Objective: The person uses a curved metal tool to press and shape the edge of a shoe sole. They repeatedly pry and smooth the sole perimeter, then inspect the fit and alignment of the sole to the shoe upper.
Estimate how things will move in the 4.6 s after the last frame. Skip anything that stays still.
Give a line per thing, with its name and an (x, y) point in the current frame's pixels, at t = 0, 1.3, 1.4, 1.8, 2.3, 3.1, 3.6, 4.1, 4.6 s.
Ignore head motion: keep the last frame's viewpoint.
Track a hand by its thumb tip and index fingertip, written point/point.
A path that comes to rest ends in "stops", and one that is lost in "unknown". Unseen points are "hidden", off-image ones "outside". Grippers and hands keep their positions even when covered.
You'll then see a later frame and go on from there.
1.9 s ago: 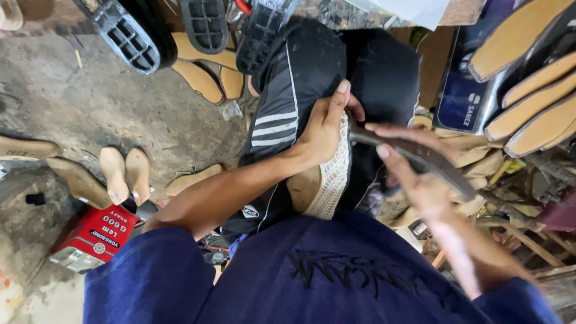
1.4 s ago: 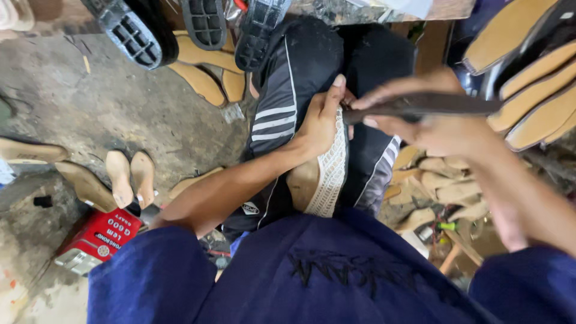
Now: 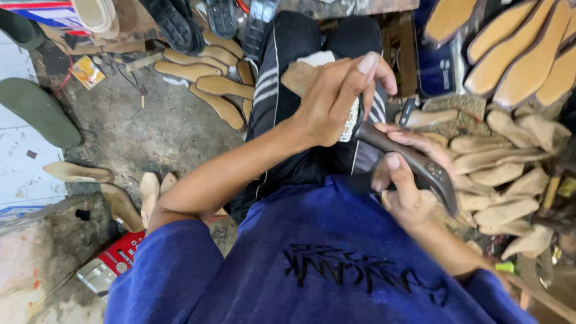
white woven shoe on wooden last: (328, 90) (318, 105) (311, 106) (332, 115) (328, 112) (330, 107) (328, 110) (328, 113) (330, 117)
curved metal hammer with black handle: (409, 162) (399, 156) (377, 167) (398, 196) (394, 189) (395, 178) (397, 174) (395, 146) (392, 141)
left hand: (366, 64)/(386, 90) (309, 107)/(301, 84) (306, 107)/(278, 88) (338, 120)/(347, 119) (336, 135)/(334, 123) (338, 140)/(331, 123) (336, 140)/(330, 122) (334, 146)/(325, 128) (337, 149)/(327, 131)
right hand: (393, 151)/(395, 132) (369, 160)/(361, 142) (366, 167)/(358, 149) (393, 194)/(389, 178) (377, 183)/(374, 174) (377, 173)/(376, 166) (365, 162)/(368, 155) (364, 143)/(365, 134) (377, 127)/(373, 125)

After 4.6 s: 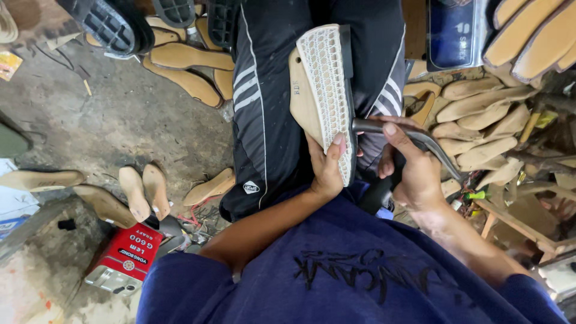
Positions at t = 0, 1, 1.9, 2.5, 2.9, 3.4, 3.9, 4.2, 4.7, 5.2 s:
white woven shoe on wooden last: (326, 97) (322, 101) (322, 126) (320, 125) (321, 126) (323, 126) (325, 128) (326, 130) (326, 133) (320, 124)
curved metal hammer with black handle: (407, 140) (404, 104) (393, 126) (392, 125) (392, 119) (410, 112) (414, 102) (420, 94) (420, 90) (414, 68)
left hand: (338, 138)/(323, 112) (337, 136)/(327, 112) (330, 74)/(329, 64) (332, 81)/(332, 68) (333, 78)/(335, 65) (335, 82)/(335, 72) (335, 88)/(333, 80) (333, 84)/(335, 78) (335, 86)/(330, 84) (319, 50)/(318, 68)
right hand: (390, 125)/(382, 117) (374, 91)/(373, 80) (392, 116)/(375, 104) (377, 124)/(369, 112) (388, 106)/(369, 98) (382, 112)/(377, 100) (387, 104)/(382, 91) (386, 97)/(379, 86) (388, 93)/(380, 81) (389, 67)/(371, 61)

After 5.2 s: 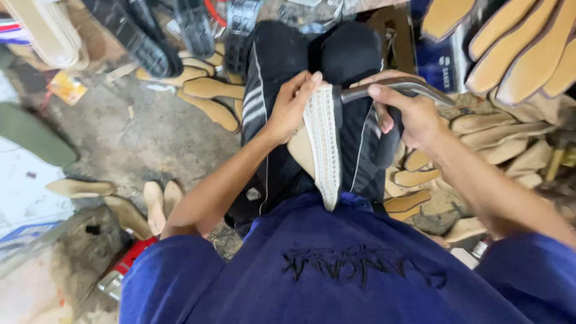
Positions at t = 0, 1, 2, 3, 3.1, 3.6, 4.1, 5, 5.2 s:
white woven shoe on wooden last: (320, 142) (331, 96) (339, 125) (324, 116) (325, 123) (319, 139) (322, 130) (322, 132) (321, 127)
curved metal hammer with black handle: (394, 92) (412, 158) (412, 151) (413, 162) (406, 158) (394, 184) (390, 180) (396, 155) (394, 138)
left hand: (318, 80)/(318, 95) (344, 121)/(364, 109) (349, 129)/(379, 103) (341, 164)/(365, 140) (335, 158)/(353, 128) (323, 154)/(326, 140) (327, 157)/(324, 143) (327, 162)/(325, 149) (325, 154)/(323, 139)
right hand: (371, 91)/(359, 87) (397, 162)/(394, 141) (419, 150)/(403, 133) (394, 169)/(384, 155) (396, 164)/(380, 151) (387, 176)/(373, 169) (375, 172)/(366, 166) (360, 162)/(355, 150) (364, 159)/(358, 149)

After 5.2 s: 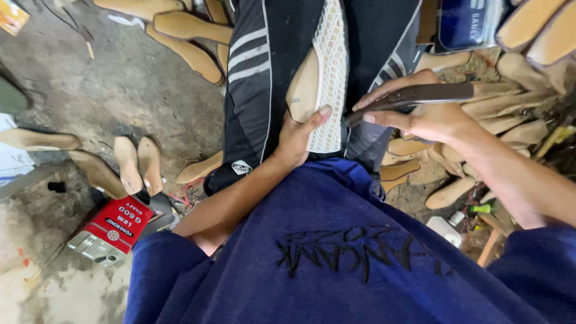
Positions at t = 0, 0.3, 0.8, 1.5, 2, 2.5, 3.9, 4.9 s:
white woven shoe on wooden last: (321, 79) (317, 101) (320, 98) (323, 98) (324, 101) (324, 103) (319, 101) (286, 72)
curved metal hammer with black handle: (409, 96) (393, 136) (384, 154) (391, 127) (396, 112) (408, 95) (412, 5) (393, 142)
left hand: (324, 113)/(322, 95) (318, 126)/(330, 112) (321, 130)/(321, 115) (325, 138)/(320, 120) (326, 142)/(322, 125) (327, 142)/(323, 125) (324, 134)/(322, 116) (285, 117)/(275, 86)
right hand: (371, 120)/(365, 107) (387, 121)/(369, 111) (366, 147)/(367, 135) (380, 122)/(371, 114) (383, 112)/(378, 101) (374, 96)/(376, 80) (357, 39)/(356, 26) (364, 122)/(355, 96)

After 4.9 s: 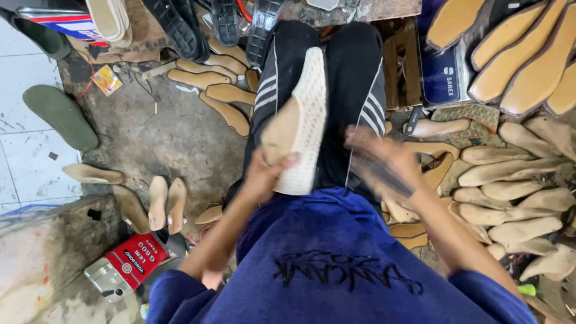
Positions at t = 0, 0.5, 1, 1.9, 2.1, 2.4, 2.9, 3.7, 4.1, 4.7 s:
white woven shoe on wooden last: (299, 124) (325, 93) (329, 51) (332, 46) (335, 43) (359, 77) (396, 101) (395, 113) (382, 119) (374, 51)
curved metal hammer with black handle: (380, 171) (351, 211) stops
left hand: (296, 157)/(290, 136) (247, 93)/(265, 38) (233, 60)/(222, 5) (269, 80)/(237, 7) (306, 99)/(246, 12) (361, 129)/(331, 63) (402, 150)/(424, 105) (404, 160)/(430, 128) (391, 165)/(407, 142) (420, 91)/(406, 22)
right hand: (361, 162)/(351, 140) (438, 95)/(431, 51) (462, 89)/(441, 47) (450, 69)/(431, 36) (444, 67)/(423, 36) (411, 49)/(368, 31) (396, 94)/(361, 61) (400, 99)/(368, 62) (398, 92)/(367, 54) (376, 73)/(346, 49)

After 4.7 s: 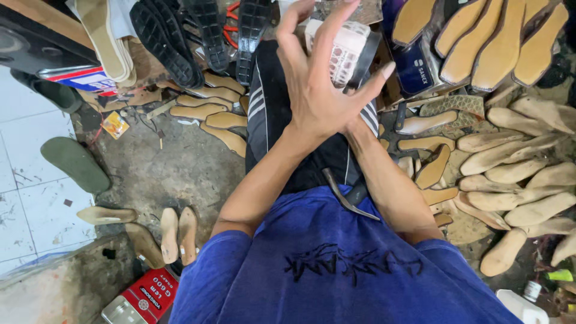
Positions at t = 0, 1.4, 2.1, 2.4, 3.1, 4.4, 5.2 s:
white woven shoe on wooden last: (342, 52) (316, 79) (321, 79) (316, 77) (311, 77) (323, 68) (322, 73)
curved metal hammer with black handle: (351, 198) (368, 181) (398, 87) (401, 63) (368, 69) (361, 95) (417, 123)
left hand: (384, 74)/(352, 13) (274, 61)/(270, 53) (285, 75)/(280, 64) (286, 74)/(281, 64) (293, 76)/(285, 63) (281, 61)/(278, 52) (277, 66)/(273, 57)
right hand: (351, 74)/(322, 60) (380, 192)/(369, 177) (373, 90)/(375, 77) (368, 81)/(366, 71) (348, 85)/(340, 69) (334, 94)/(337, 65) (383, 112)/(378, 113)

